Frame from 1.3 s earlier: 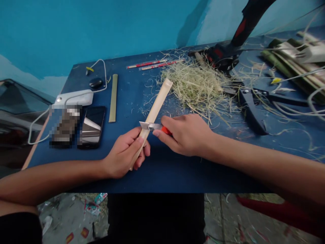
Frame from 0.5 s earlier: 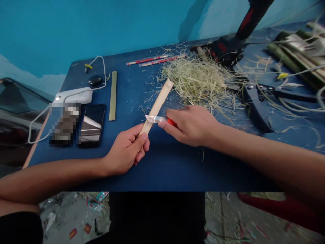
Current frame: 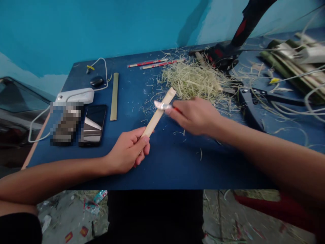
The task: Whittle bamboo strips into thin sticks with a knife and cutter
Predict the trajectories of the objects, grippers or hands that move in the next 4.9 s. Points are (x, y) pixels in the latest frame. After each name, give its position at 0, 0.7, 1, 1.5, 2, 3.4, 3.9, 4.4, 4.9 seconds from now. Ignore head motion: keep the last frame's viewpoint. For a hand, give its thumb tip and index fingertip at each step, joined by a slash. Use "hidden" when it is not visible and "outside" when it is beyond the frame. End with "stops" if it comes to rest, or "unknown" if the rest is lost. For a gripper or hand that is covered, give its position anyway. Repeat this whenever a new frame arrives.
red utility knife: (171, 108) (169, 115) (171, 116) (183, 98) (182, 95) (171, 113) (195, 119) stops
shaved bamboo strip: (156, 120) (153, 118) (155, 119) (156, 122) (154, 120) hidden (157, 54) (137, 64) (141, 69)
green bamboo strip: (115, 96) (115, 96) (115, 96) (115, 96) (115, 96) hidden (157, 78) (147, 62) (151, 64)
left hand: (152, 135)/(153, 140) (150, 134)/(151, 140) (151, 137)/(152, 142) (152, 139)/(150, 147) (153, 136)/(153, 135) unknown
right hand: (167, 108)/(177, 116) (163, 114)/(175, 120) (165, 113)/(178, 120) (174, 99)/(186, 111) (178, 93)/(190, 105) (169, 120)/(172, 119) (149, 74)/(154, 87) (144, 83)/(149, 83) (146, 90)/(153, 89)

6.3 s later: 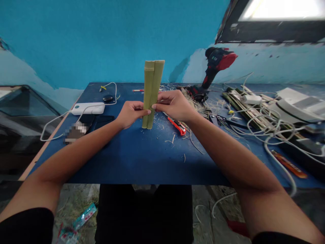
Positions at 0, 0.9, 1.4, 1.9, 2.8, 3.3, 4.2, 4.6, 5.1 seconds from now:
shaved bamboo strip: (148, 95) (147, 95) (146, 95) (147, 97) (146, 96) (147, 97) (141, 91) (146, 97) (146, 97)
green bamboo strip: (155, 94) (154, 95) (153, 95) (154, 97) (154, 97) (155, 98) (149, 91) (153, 97) (153, 96)
dark blue pipe cutter: (218, 120) (218, 120) (241, 98) (234, 76) (236, 76) (217, 72) (223, 67) (216, 66) (199, 80)
left hand: (152, 114)/(150, 110) (154, 115)/(150, 110) (153, 114)/(150, 110) (152, 115)/(149, 111) (151, 115)/(150, 111) (152, 116)/(150, 110) (148, 108)/(146, 105) (148, 115)/(148, 111) (148, 116)/(148, 112)
right hand: (148, 108)/(152, 107) (212, 133)/(225, 138) (261, 94)/(268, 103) (259, 80)/(256, 93) (244, 79)/(229, 106) (212, 90)/(220, 103) (215, 97)/(207, 104) (189, 99)/(186, 85) (180, 110)/(183, 85)

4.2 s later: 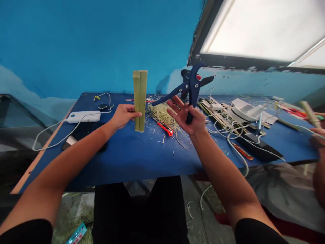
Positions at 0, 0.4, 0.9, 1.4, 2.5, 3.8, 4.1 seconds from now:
shaved bamboo strip: (137, 101) (140, 106) (141, 106) (141, 113) (139, 106) (145, 115) (143, 116)
green bamboo strip: (143, 101) (146, 106) (146, 105) (145, 115) (145, 109) (149, 120) (147, 121)
dark blue pipe cutter: (190, 88) (188, 87) (179, 94) (185, 94) (154, 120) (157, 126) (155, 127)
left hand: (143, 115)/(141, 113) (142, 120)/(143, 117) (143, 121)/(143, 118) (141, 126)/(141, 123) (138, 120)/(136, 118) (142, 126)/(142, 125) (142, 127)/(141, 125)
right hand: (189, 106)/(185, 110) (173, 107)/(170, 97) (168, 115)/(168, 97) (176, 112)/(169, 95) (155, 132)/(151, 125) (151, 133)/(155, 134) (149, 133)/(156, 134)

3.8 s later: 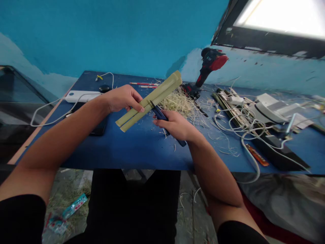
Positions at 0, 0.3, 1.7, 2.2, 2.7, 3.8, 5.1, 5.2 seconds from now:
shaved bamboo strip: (147, 99) (145, 100) (135, 92) (129, 118) stops
green bamboo strip: (151, 106) (149, 106) (153, 99) (170, 87) (175, 86) (174, 87) (168, 92) (170, 92)
dark blue pipe cutter: (160, 114) (157, 115) (160, 111) (169, 101) (169, 99) (165, 102) (163, 107) (163, 107)
left hand: (143, 112)/(142, 111) (142, 113)/(141, 111) (145, 87)/(140, 95) (147, 82)/(143, 90) (145, 82)/(141, 85) (146, 96)/(143, 101) (148, 98)/(141, 103) (149, 100)/(142, 103)
right hand: (152, 121)/(157, 123) (150, 121)/(157, 123) (151, 114)/(157, 119) (160, 102)/(162, 108) (160, 102)/(161, 106) (158, 105)/(164, 109) (155, 117)/(155, 115) (153, 119)/(155, 116)

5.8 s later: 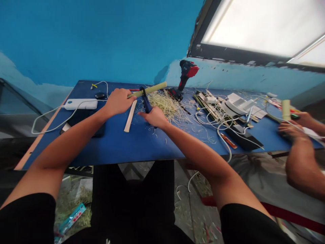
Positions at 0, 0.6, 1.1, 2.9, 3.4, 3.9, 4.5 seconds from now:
green bamboo strip: (146, 91) (140, 96) (139, 88) (144, 87) (145, 88) (150, 86) (161, 90)
dark blue pipe cutter: (146, 103) (142, 106) (142, 101) (147, 102) (148, 101) (153, 102) (159, 103)
left hand: (135, 97)/(130, 104) (133, 101)/(125, 107) (131, 96)/(126, 100) (133, 96)/(128, 97) (134, 97)/(129, 97) (137, 96)/(133, 96) (145, 99)/(143, 90)
right hand: (138, 113)/(146, 118) (140, 116)/(143, 117) (141, 110)/(144, 111) (148, 112)/(148, 111) (149, 113)/(149, 112) unknown

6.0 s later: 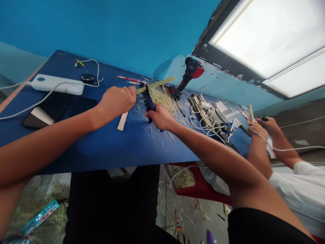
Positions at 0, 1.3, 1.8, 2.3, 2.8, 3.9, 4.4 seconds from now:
green bamboo strip: (151, 86) (148, 84) (148, 86) (155, 85) (151, 81) (161, 85) (160, 89)
dark blue pipe cutter: (149, 102) (148, 100) (148, 101) (153, 102) hidden (155, 105) (156, 106)
left hand: (133, 91)/(131, 98) (130, 95)/(126, 94) (135, 97)/(128, 97) (146, 93)/(136, 103) (138, 92)/(133, 102) (143, 94)/(141, 94) (143, 98)/(140, 97)
right hand: (147, 113)/(149, 113) (147, 112)/(149, 112) (149, 111)/(152, 113) (153, 112)/(156, 112) unknown

